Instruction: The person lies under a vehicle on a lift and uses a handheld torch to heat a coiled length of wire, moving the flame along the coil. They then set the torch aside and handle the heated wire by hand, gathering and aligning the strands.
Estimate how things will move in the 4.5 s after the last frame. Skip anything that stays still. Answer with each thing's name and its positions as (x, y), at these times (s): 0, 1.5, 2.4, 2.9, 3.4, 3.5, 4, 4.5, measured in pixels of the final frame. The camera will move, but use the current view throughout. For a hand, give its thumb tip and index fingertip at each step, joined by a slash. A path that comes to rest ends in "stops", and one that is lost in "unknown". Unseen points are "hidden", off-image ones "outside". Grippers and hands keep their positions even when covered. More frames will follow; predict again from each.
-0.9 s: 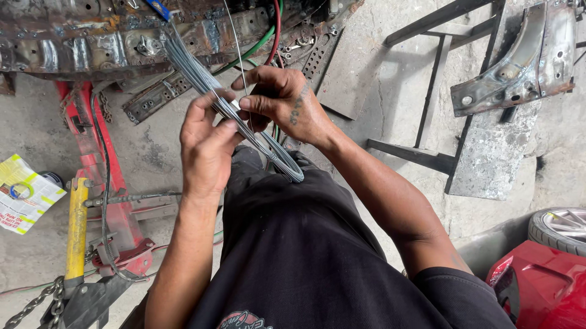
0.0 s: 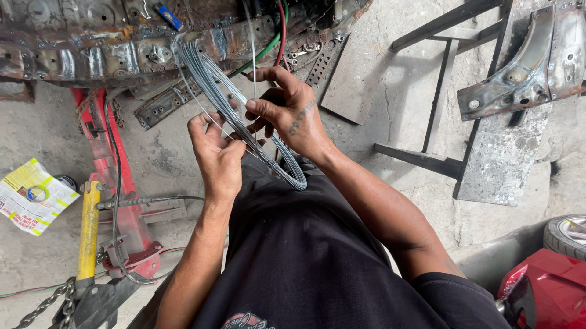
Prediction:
coil of silver wire: (240, 115) (259, 119) (247, 124) (254, 124) (245, 124) (242, 124) (259, 134) (257, 124)
left hand: (246, 138)/(221, 115) (276, 117)/(271, 110) (263, 129)/(260, 116) (273, 133)/(270, 123) (246, 124)/(245, 123) (238, 123)/(236, 122) (226, 119)/(227, 119) (244, 126)/(239, 121)
right hand: (247, 104)/(250, 78) (267, 93)/(264, 65) (279, 101)/(272, 73) (270, 111)/(274, 112) (255, 130)/(251, 111) (258, 137)/(252, 118) (267, 127)/(259, 129) (271, 128)/(266, 128)

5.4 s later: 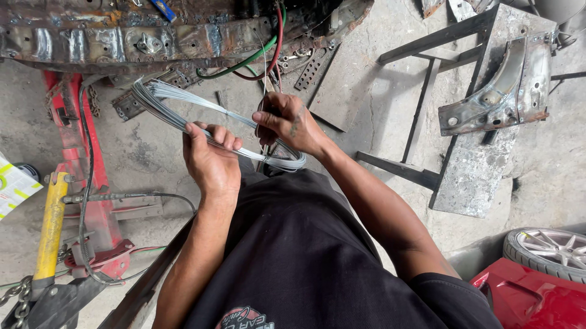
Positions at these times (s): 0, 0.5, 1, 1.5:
coil of silver wire: (220, 126) (219, 118) (219, 101) (287, 84)
left hand: (186, 123)/(205, 127) (165, 107)/(188, 112) (155, 92)/(170, 97) (234, 96)/(241, 68)
right hand: (254, 114)/(264, 122) (265, 166)/(263, 159) (249, 114)/(232, 80) (245, 92)/(239, 88)

